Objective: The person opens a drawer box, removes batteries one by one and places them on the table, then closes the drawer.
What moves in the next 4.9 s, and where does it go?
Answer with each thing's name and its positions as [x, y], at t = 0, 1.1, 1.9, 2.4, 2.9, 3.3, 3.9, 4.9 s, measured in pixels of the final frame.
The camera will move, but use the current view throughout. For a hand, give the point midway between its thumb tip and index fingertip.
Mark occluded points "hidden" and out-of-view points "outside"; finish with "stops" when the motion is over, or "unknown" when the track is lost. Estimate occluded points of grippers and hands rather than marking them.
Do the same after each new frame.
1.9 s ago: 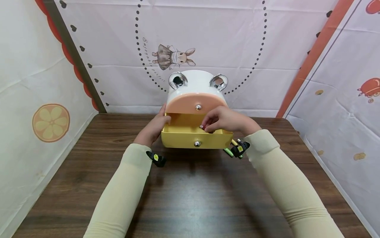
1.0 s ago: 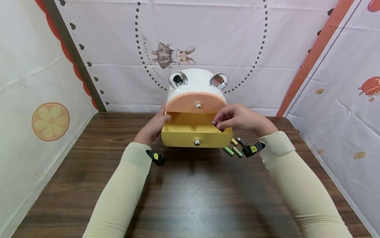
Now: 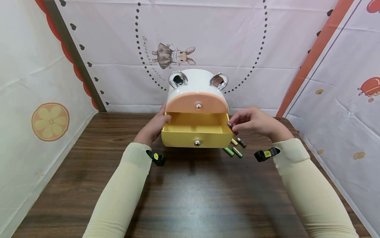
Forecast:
dark red battery: [233, 129] [241, 137] [243, 142] [244, 144] [244, 146] [244, 149] stops
right hand: [230, 128] [238, 136] [240, 141] [241, 144] [242, 146] [242, 149] [242, 151] [243, 152]

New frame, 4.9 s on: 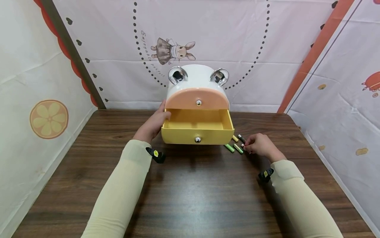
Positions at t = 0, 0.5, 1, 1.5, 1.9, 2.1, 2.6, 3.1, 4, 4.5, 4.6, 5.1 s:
yellow drawer: [198, 132] [198, 132] [198, 132] [198, 132] [198, 132] [198, 132] [198, 132] [198, 132] [198, 132] [200, 130] [200, 129] [199, 122]
right hand: [244, 149] [245, 143] [241, 139] [238, 139] [231, 142] [228, 143] [217, 143] [208, 144] [192, 143] [195, 138] [195, 138] [195, 130]

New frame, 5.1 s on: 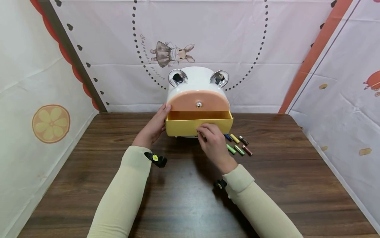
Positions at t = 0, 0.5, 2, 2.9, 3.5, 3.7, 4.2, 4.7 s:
right hand: [195, 132] [193, 124] [196, 124] [194, 132] [191, 134] [191, 134] [191, 136] [191, 140]

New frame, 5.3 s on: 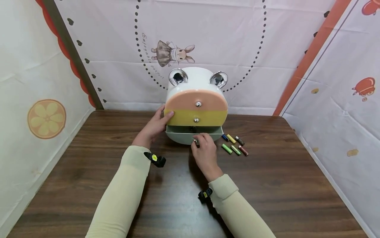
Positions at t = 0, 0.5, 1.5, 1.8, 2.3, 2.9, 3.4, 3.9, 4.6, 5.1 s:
pale green drawer: [194, 136] [193, 135] [196, 142] stops
left hand: [166, 106] [167, 107] [170, 115] [168, 118] stops
right hand: [190, 139] [188, 134] [191, 144] [190, 145] [197, 137] [200, 130] [197, 132] [198, 137] [194, 141] [199, 137]

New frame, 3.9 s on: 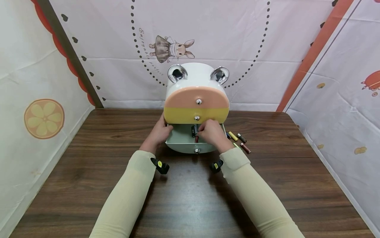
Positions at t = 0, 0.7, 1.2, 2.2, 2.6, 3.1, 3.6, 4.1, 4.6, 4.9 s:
red battery: [197, 139] [196, 140] [199, 139] [206, 138] [210, 137] [216, 138] [222, 142] [229, 148] [233, 151] [234, 155]
right hand: [199, 135] [195, 139] [200, 135] [203, 138] [205, 136] [210, 137] [218, 141] [224, 146] [228, 149] [230, 152]

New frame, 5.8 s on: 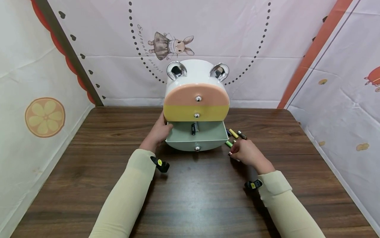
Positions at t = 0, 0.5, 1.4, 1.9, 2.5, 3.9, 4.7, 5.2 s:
right hand: [229, 155] [229, 154] [227, 136] [217, 129] [204, 128] [194, 132] [191, 128] [196, 134]

